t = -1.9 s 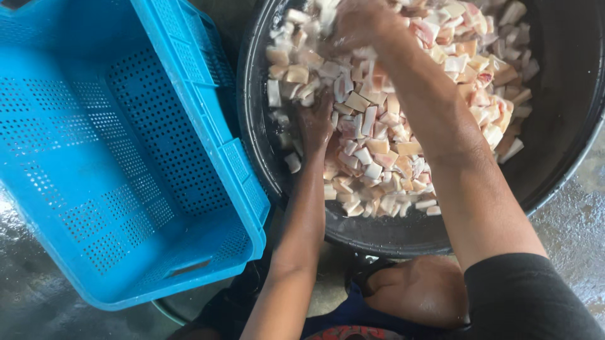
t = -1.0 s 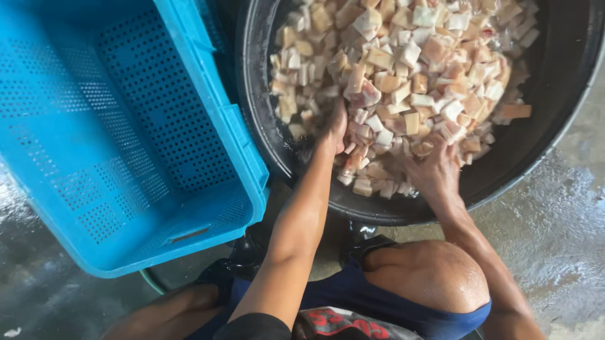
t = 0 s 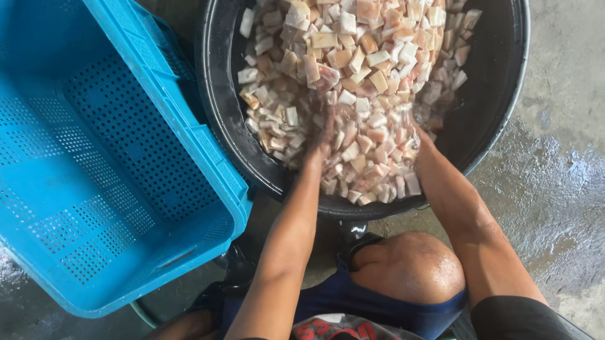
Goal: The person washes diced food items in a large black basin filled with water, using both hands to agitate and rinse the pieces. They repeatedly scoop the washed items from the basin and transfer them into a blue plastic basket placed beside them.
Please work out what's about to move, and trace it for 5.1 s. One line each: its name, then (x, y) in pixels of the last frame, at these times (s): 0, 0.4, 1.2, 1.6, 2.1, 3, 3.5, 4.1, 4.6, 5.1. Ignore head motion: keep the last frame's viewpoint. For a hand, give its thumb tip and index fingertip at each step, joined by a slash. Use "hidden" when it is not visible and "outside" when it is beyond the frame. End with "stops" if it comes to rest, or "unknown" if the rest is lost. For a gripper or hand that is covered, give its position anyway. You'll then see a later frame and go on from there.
pile of diced pale food pieces: (359, 85) (352, 84) (346, 92) (350, 98) (345, 86) (309, 174) (309, 174) (356, 91) (354, 85) (350, 84)
handful of diced food pieces: hidden hidden hidden hidden (380, 140) (339, 49) (167, 130) (158, 167) stops
left hand: (331, 108)/(339, 114) (337, 120)/(344, 117) (365, 150)/(345, 111) (348, 127)/(332, 100) (353, 120)/(346, 118) (250, 99)/(225, 79) (73, 169)/(59, 178) (324, 92)/(278, 81) (374, 120)/(358, 104) (326, 104)/(323, 60)
right hand: (383, 102)/(373, 98) (395, 108)/(375, 104) (365, 145)/(382, 128) (421, 106)/(423, 94) (408, 102)/(385, 103) (345, 15)/(301, 30) (108, 126)/(123, 125) (440, 78)/(434, 76) (403, 110)/(395, 106) (360, 111)/(355, 88)

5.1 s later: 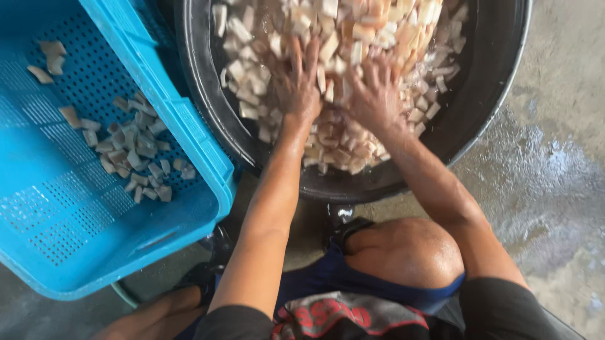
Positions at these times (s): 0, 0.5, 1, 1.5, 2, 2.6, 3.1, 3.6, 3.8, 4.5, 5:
pile of diced pale food pieces: (340, 66) (341, 78) (340, 72) (304, 85) (304, 85) (304, 85) (334, 88) (363, 62) (363, 66) (349, 86) (338, 70)
handful of diced food pieces: hidden hidden (359, 129) (391, 103) (343, 71) (119, 119) hidden hidden hidden hidden hidden
left hand: (315, 86)/(313, 38) (311, 82)/(283, 72) (306, 96)/(312, 94) (359, 95)/(351, 79) (292, 62)/(280, 45) (35, 141)/(19, 138) (270, 27)/(247, 7) (287, 87)/(284, 86) (282, 78)/(267, 71) (303, 86)/(316, 83) (312, 98)/(323, 95)
right hand: (350, 95)/(345, 70) (431, 71)/(425, 62) (393, 81)/(367, 81) (442, 80)/(397, 69) (389, 23)/(347, 21) (118, 58)/(128, 59) unknown

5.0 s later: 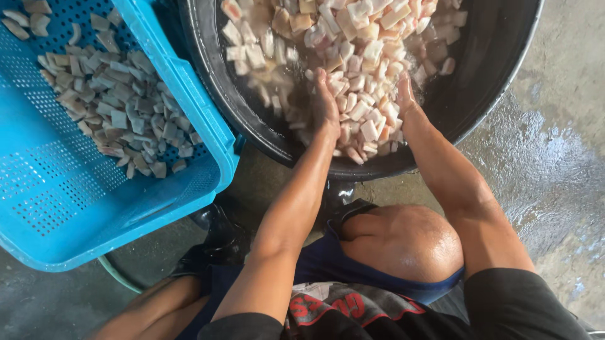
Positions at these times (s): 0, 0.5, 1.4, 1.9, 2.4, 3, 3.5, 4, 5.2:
pile of diced pale food pieces: (345, 42) (304, 57) (304, 57) (304, 57) (337, 5) (351, 44) (339, 56) (324, 43) (316, 107)
handful of diced food pieces: (366, 99) (389, 60) (278, 31) hidden hidden hidden hidden hidden hidden
handful of diced food pieces: hidden hidden hidden hidden hidden hidden (370, 105) (374, 94) outside
left hand: (317, 71)/(327, 69) (343, 54)/(348, 40) (171, 33)/(196, 20) (44, 86)/outside (285, 95)/(247, 65) (302, 41)/(300, 55) (326, 70)/(330, 65) (347, 71)/(352, 73) outside
right hand: (398, 64)/(373, 64) (445, 33)/(404, 23) outside unknown

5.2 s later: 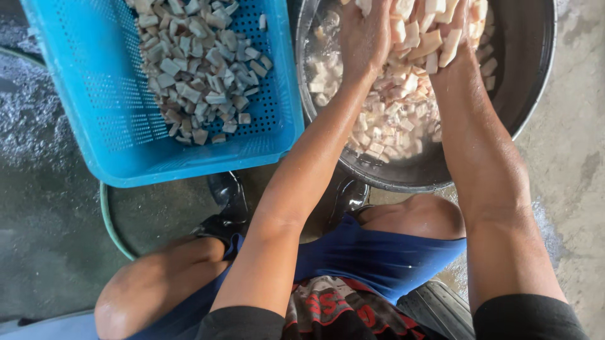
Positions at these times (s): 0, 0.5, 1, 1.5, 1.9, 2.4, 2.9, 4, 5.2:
pile of diced pale food pieces: (397, 109) (397, 109) (412, 88) (413, 79) (411, 71) (431, 55) (431, 55) (421, 82) (433, 70)
handful of diced food pieces: (423, 26) (218, 38) hidden hidden hidden hidden hidden hidden hidden
left hand: outside/(389, 5) (161, 13)/(154, 19) (421, 58)/(415, 5) (388, 69)/(362, 27) (369, 61)/(362, 56) (374, 60)/(366, 50) (396, 66)/(405, 32) (380, 104)/(348, 93) (397, 107)/(377, 111)

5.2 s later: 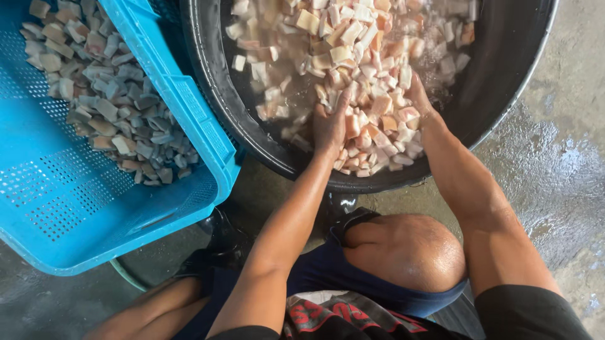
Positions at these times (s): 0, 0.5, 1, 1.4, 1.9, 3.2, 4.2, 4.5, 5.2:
pile of diced pale food pieces: (350, 57) (298, 121) (298, 121) (298, 121) (298, 121) (360, 65) (234, 136) stops
handful of diced food pieces: (378, 113) (387, 92) (428, 37) (346, 19) (128, 94) hidden hidden hidden hidden
handful of diced food pieces: hidden hidden hidden hidden hidden (376, 107) (368, 32) (257, 13) hidden
left hand: (348, 92)/(335, 97) (384, 98)/(358, 84) (402, 12)/(389, 9) (305, 5)/(299, 5) (23, 117)/(26, 110) (345, 88)/(344, 82) (338, 33)/(327, 23) (210, 27)/(194, 8) (121, 87)/(68, 88)
right hand: (408, 66)/(388, 66) (423, 72)/(393, 73) outside/(436, 0) outside (131, 37)/(145, 53) (401, 72)/(380, 74) outside outside (79, 49)/(81, 37)

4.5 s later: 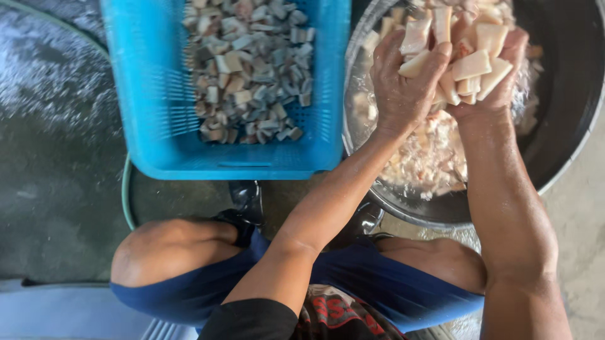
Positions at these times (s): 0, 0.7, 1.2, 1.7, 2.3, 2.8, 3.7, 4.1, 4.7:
pile of diced pale food pieces: (430, 142) (430, 142) (449, 110) (445, 108) (433, 120) (428, 127) (440, 127) (443, 119) (432, 119)
handful of diced food pieces: hidden hidden hidden hidden hidden hidden hidden (426, 162) (473, 134)
left hand: (445, 52)/(421, 34) (317, 54)/(270, 35) (442, 135)/(445, 93) (424, 117)/(403, 85) (390, 157)/(392, 136) (412, 151)/(387, 128) (419, 125)/(389, 105) (422, 126)/(413, 129) (467, 123)/(456, 110)
right hand: (526, 30)/(465, 30) (307, 15)/(303, 7) (440, 120)/(468, 100) (461, 107)/(475, 99) (472, 134)/(475, 134) (468, 135)/(473, 120) (495, 137)/(498, 128) (456, 138)/(439, 130) (514, 138)/(475, 117)

